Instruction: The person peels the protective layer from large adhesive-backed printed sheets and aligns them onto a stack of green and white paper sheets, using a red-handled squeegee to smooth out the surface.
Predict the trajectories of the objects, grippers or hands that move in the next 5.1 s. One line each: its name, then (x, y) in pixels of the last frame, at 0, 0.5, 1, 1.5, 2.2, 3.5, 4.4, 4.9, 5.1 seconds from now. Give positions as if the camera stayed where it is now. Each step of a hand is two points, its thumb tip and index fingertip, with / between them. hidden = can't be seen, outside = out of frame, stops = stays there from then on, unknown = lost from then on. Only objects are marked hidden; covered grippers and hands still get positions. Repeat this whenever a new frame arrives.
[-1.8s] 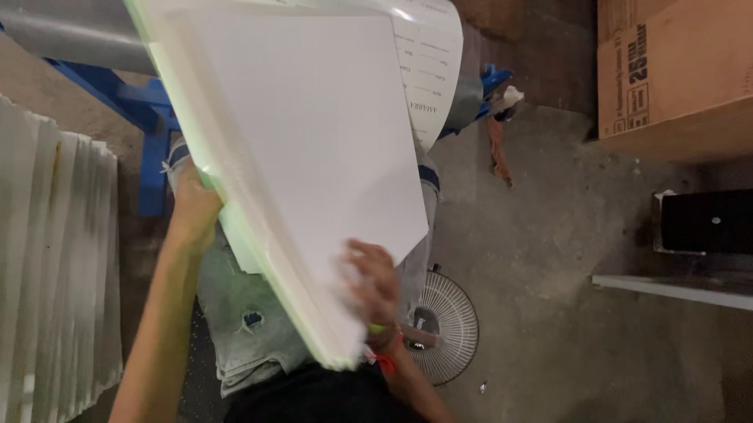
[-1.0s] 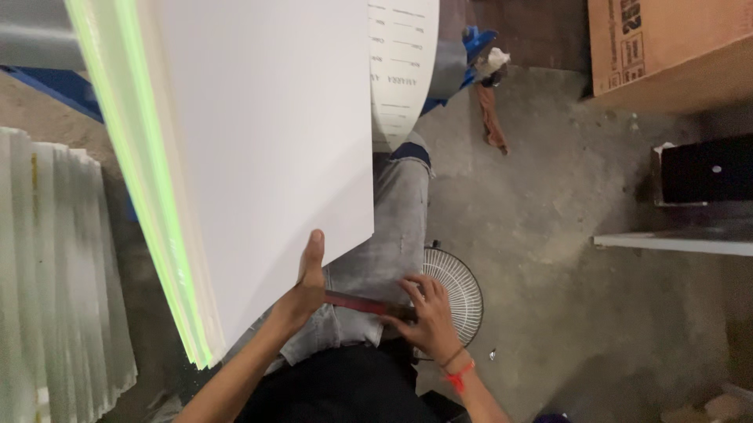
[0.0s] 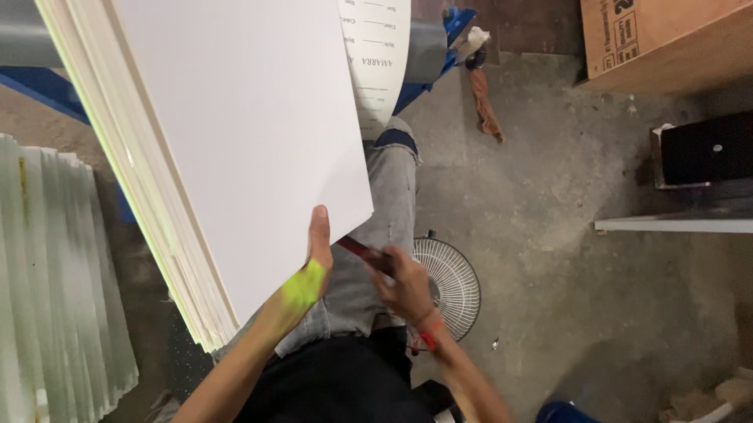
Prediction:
stack of large blank white sheets: (218, 143) (209, 147) (193, 143) (205, 173) (200, 136) (182, 79) (427, 98) hidden hidden
long red and black blade tool with brown handle: (367, 255) (414, 228) (395, 242) (400, 105) (410, 140) (316, 290) (264, 283) stops
thick stack of AMARRA label sheets: hidden hidden hidden hidden hidden (257, 238) (257, 238) (257, 118) (238, 124)
left hand: (319, 233)/(317, 223) (333, 224)/(342, 226) (323, 224)/(324, 218) (311, 241)/(324, 244) (277, 241)/(292, 259) (255, 179)/(272, 186) (143, 102)/(157, 103) (199, 133)/(186, 100) (179, 148)/(157, 108)
right hand: (374, 270)/(383, 254) (415, 241)/(431, 243) (400, 258)/(419, 254) (405, 128)/(427, 138) (423, 165)/(438, 172) (346, 291)/(350, 263) (278, 249)/(284, 197) (371, 103)/(392, 80) (344, 123)/(356, 99)

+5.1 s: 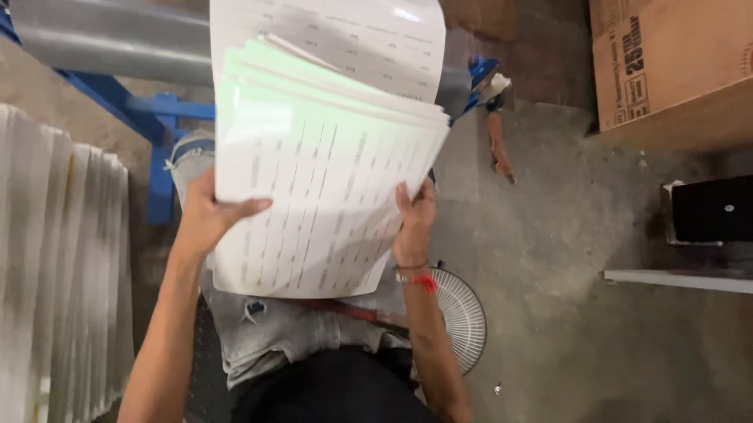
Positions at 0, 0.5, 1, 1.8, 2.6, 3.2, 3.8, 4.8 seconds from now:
thick stack of AMARRA label sheets: (320, 182) (375, 208) (379, 254) (366, 232) (408, 193) (316, 170) (324, 203) (367, 210)
left hand: (270, 198)/(259, 165) (301, 248)/(295, 208) (317, 276)/(277, 192) (298, 276)/(275, 186) (222, 312)/(288, 214) (275, 234)/(260, 201) (246, 248)/(248, 224) (291, 246)/(284, 204)
right hand: (402, 186)/(413, 167) (480, 237)/(489, 219) (450, 269)/(460, 225) (446, 255)/(453, 217) (473, 243)/(464, 207) (367, 266)/(365, 249) (441, 206)/(449, 184) (481, 266)/(473, 226)

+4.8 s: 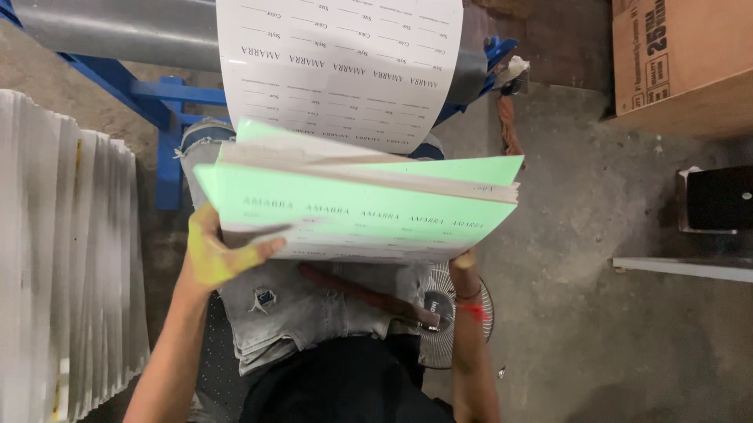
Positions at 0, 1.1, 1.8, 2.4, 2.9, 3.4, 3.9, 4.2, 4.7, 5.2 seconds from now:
thick stack of AMARRA label sheets: (353, 202) (345, 199) (336, 205) (346, 223) (363, 211) (376, 202) (353, 157) (345, 157) (353, 163) (358, 155)
left hand: (273, 244)/(264, 200) (271, 235)/(247, 184) (263, 231)/(233, 170) (209, 147)/(220, 183) (243, 164)/(234, 137) (300, 220)/(289, 199) (291, 184)/(264, 168) (278, 211)/(259, 172) (290, 206)/(271, 169) (285, 210)/(267, 179)
right hand: (474, 255)/(466, 214) (516, 274)/(520, 208) (460, 267)/(487, 190) (446, 257)/(465, 237) (424, 260)/(436, 243) (404, 231)/(427, 213) (399, 205)/(420, 188) (392, 206)/(411, 188) (410, 219)/(415, 205) (405, 218)/(419, 203)

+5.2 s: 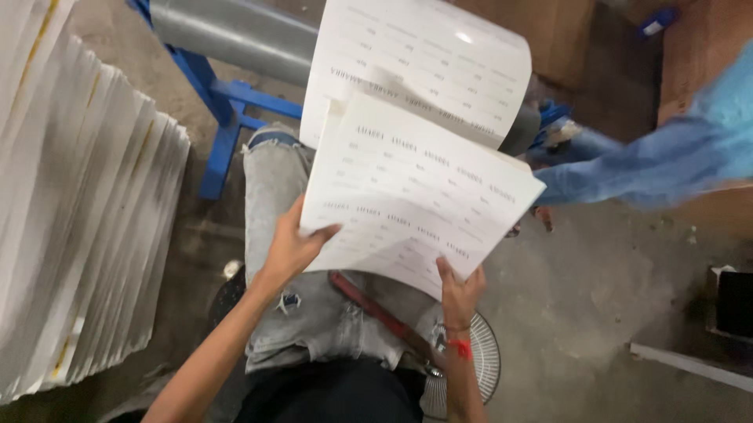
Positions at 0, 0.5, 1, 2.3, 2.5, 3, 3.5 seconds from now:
thick stack of AMARRA label sheets: (412, 188) (421, 200) (421, 222) outside outside outside outside
left hand: (337, 224)/(327, 193) (333, 257)/(335, 212) (344, 248)/(337, 207) outside outside outside outside
right hand: (440, 257)/(456, 245) (488, 268)/(521, 235) (457, 277)/(465, 266) (369, 217)/(348, 198) (388, 209)/(367, 196) (396, 196)/(380, 189) (395, 206)/(386, 201)

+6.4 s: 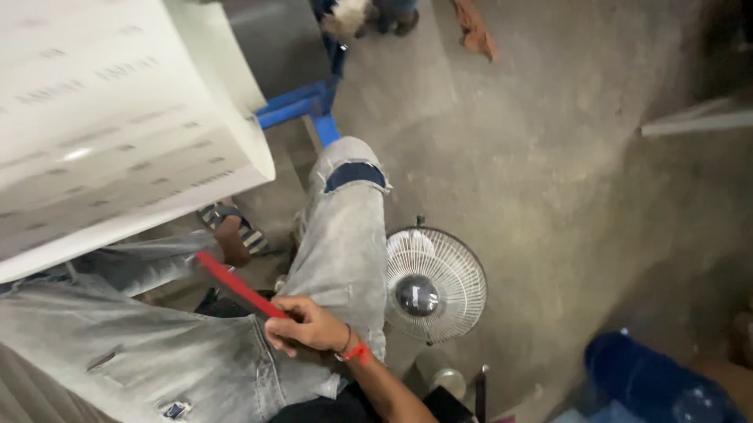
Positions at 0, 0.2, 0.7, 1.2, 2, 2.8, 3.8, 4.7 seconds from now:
long red and black blade tool with brown handle: (261, 305) (274, 272) (256, 204) (267, 159) (286, 126) (308, 245) (259, 191) (233, 206)
roll of laminated AMARRA sheets: hidden (103, 111) (88, 107) (40, 125) (22, 130) (79, 135) (38, 139) (60, 133)
thin bunch of AMARRA label sheets: hidden hidden hidden hidden hidden (18, 19) outside outside
right hand: (268, 324)/(271, 332) (280, 297)/(275, 301) (249, 221)/(241, 219) (247, 154)/(236, 165) (285, 135)/(297, 140) (298, 252)/(294, 266) (245, 184)/(239, 186) (209, 198)/(202, 206)

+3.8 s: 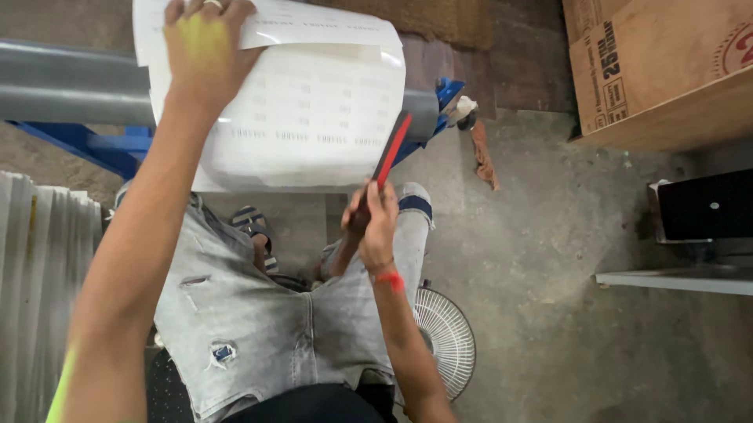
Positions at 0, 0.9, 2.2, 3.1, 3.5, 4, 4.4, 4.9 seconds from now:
long red and black blade tool with brown handle: (373, 194) (359, 197) (358, 203) (321, 191) (350, 206) (373, 173) (323, 195) (365, 215)
roll of laminated AMARRA sheets: (282, 106) (269, 107) (270, 110) (270, 102) (270, 98) (267, 97) (265, 100) (296, 174)
thin bunch of AMARRA label sheets: (265, 26) (226, 12) (250, 25) (234, 17) (226, 13) (242, 51) outside (225, 72)
left hand: (264, 56)/(250, 15) (215, 24)/(220, 7) (241, 41)/(246, 12) unknown
right hand: (377, 185)/(369, 185) (359, 186)/(349, 190) (360, 186)/(351, 191) (322, 186)/(311, 191) (352, 195)/(339, 196) (365, 155)/(346, 170) (319, 195)/(312, 206) (366, 205)/(356, 212)

